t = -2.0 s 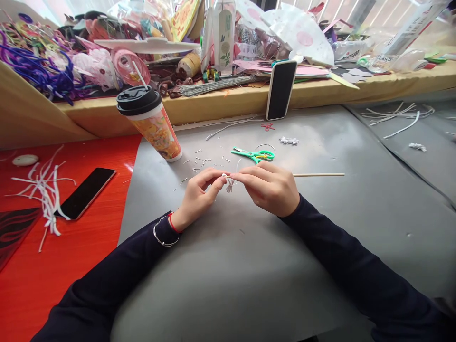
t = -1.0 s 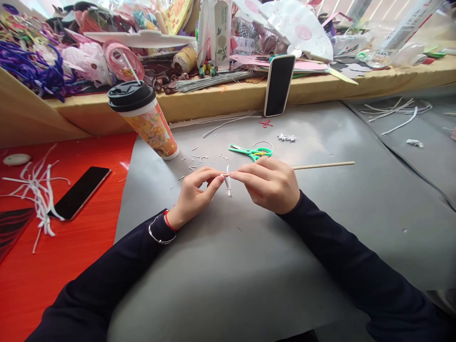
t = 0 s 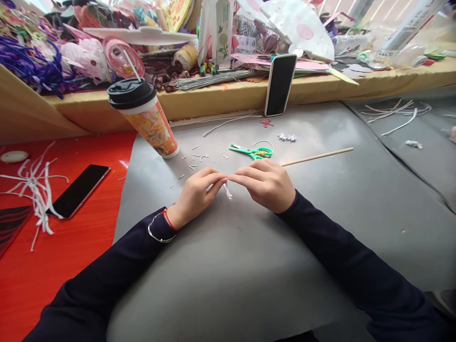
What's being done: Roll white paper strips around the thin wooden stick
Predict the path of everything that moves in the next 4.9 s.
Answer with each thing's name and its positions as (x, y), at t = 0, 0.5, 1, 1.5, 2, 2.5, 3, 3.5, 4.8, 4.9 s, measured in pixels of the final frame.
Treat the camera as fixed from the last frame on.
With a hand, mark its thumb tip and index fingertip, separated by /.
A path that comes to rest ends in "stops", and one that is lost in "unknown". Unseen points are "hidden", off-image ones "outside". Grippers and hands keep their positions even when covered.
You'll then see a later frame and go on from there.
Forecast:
thin wooden stick: (289, 163) (287, 168) (279, 175) (279, 174) (278, 174) (280, 173) (279, 173) (282, 172) (276, 170) (276, 170)
left hand: (225, 182)/(230, 180) (227, 183)/(229, 184) (225, 183)/(226, 185) (226, 182)/(225, 186) (226, 183)/(225, 187) (226, 182)/(224, 186) (225, 181)/(224, 187) (225, 183)/(223, 192) stops
right hand: (241, 178)/(229, 177) (239, 180)/(233, 177) (236, 181)/(243, 182) (235, 182)/(243, 182) (236, 181)/(241, 181) (236, 180)/(242, 180) (236, 182)/(242, 180) (235, 184)/(243, 182) (234, 183)/(238, 183) (234, 183)/(238, 183)

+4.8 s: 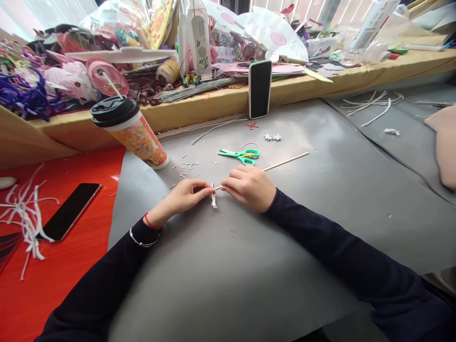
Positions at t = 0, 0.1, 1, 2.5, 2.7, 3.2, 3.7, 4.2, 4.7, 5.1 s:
thin wooden stick: (261, 171) (261, 171) (264, 169) (291, 221) (239, 179) (234, 180) (238, 182) (233, 181) (256, 163) (262, 161)
small white paper strip ornament: (214, 199) (214, 200) (214, 200) (209, 196) (213, 192) (207, 184) (204, 185) (200, 181) (208, 177) (208, 174)
left hand: (214, 190)/(214, 197) (214, 190)/(213, 197) (214, 192)/(213, 198) (209, 186)/(211, 190) (210, 185)/(212, 186) (207, 179)/(208, 174) (205, 176)/(208, 178) (199, 174)/(201, 171) (200, 179)/(200, 174) (201, 179)/(201, 174)
right hand: (222, 188)/(228, 187) (222, 188)/(228, 187) (222, 187)/(227, 186) (195, 282)/(227, 302) (206, 181)/(216, 190) (208, 179)/(207, 166) (207, 180)/(205, 176) (203, 180)/(201, 173) (216, 175)/(218, 169) (217, 174)/(221, 169)

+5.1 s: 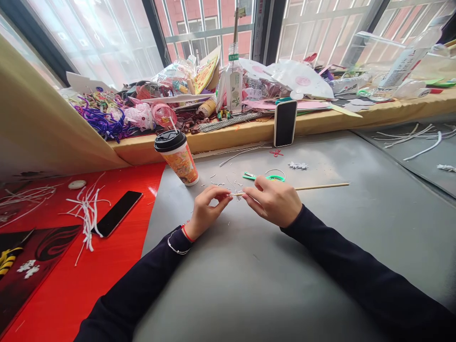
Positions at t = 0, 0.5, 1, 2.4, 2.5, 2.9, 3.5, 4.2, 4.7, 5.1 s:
thin wooden stick: (291, 189) (294, 196) (296, 193) (281, 199) (281, 199) (284, 196) (284, 205) (286, 203) (288, 203) (278, 209)
small white paper strip ornament: (238, 196) (235, 198) (235, 199) (238, 206) (238, 207) (238, 208) (236, 207) (236, 206) (235, 205) (235, 202)
left hand: (231, 199)/(231, 195) (232, 200)/(233, 196) (234, 202)/(233, 197) (236, 205)/(240, 205) (234, 206)/(240, 205) (236, 202)/(235, 212) (237, 201)/(237, 210) (232, 200)/(234, 208) (235, 202)/(238, 204) (237, 201)/(240, 201)
right hand: (247, 196)/(249, 192) (246, 197)/(249, 197) (251, 195)/(245, 196) (244, 200)/(238, 200) (244, 200)/(238, 200) (247, 201)/(235, 201) (252, 202)/(237, 199) (255, 201)/(237, 199) (252, 200)/(235, 197) (247, 201)/(235, 197)

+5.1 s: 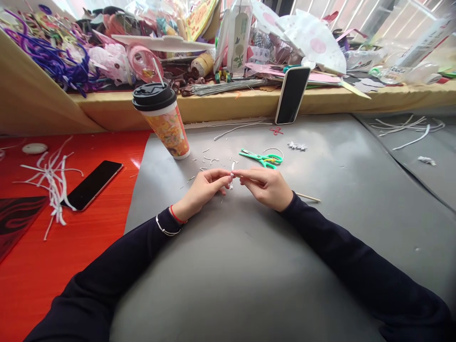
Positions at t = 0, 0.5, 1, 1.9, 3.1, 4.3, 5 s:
thin wooden stick: (278, 188) (282, 185) (285, 182) (289, 180) (271, 182) (269, 178) (270, 178)
small white paper strip ornament: (232, 179) (234, 178) (234, 180) (231, 181) (232, 183) (237, 187) (239, 191)
left hand: (234, 178)/(237, 178) (235, 182)/(239, 177) (234, 182)/(237, 177) (232, 181)/(236, 177) (236, 188)/(239, 177) (239, 186)/(235, 184) (240, 189)/(240, 188)
right hand: (244, 178)/(232, 174) (247, 179)/(234, 174) (254, 179)/(234, 174) (249, 178)/(232, 174) (244, 185)/(242, 180) (241, 187)/(244, 181) (243, 188)/(244, 182)

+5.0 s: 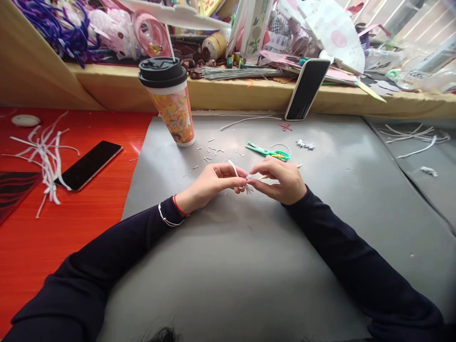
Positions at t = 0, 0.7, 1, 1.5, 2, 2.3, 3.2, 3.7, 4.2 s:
thin wooden stick: (281, 173) (282, 172) (283, 171) (286, 172) (287, 172) (285, 173) (301, 176) (306, 176) (292, 174)
small white paper strip ornament: (247, 183) (246, 182) (246, 183) (245, 183) (243, 184) (239, 181) (233, 176) (239, 180) (242, 178)
left hand: (248, 182)/(248, 180) (248, 180)/(247, 178) (247, 180)/(247, 178) (248, 179)/(247, 178) (247, 176)/(246, 173) (248, 176)/(245, 174) (242, 169)/(244, 164) stops
right hand: (250, 181)/(252, 175) (255, 176)/(252, 173) (256, 175)/(252, 171) (255, 173)/(256, 172) (250, 176)/(249, 172) (251, 175)/(248, 172) (258, 170)/(255, 167) (257, 172)/(250, 170) (252, 171)/(251, 170)

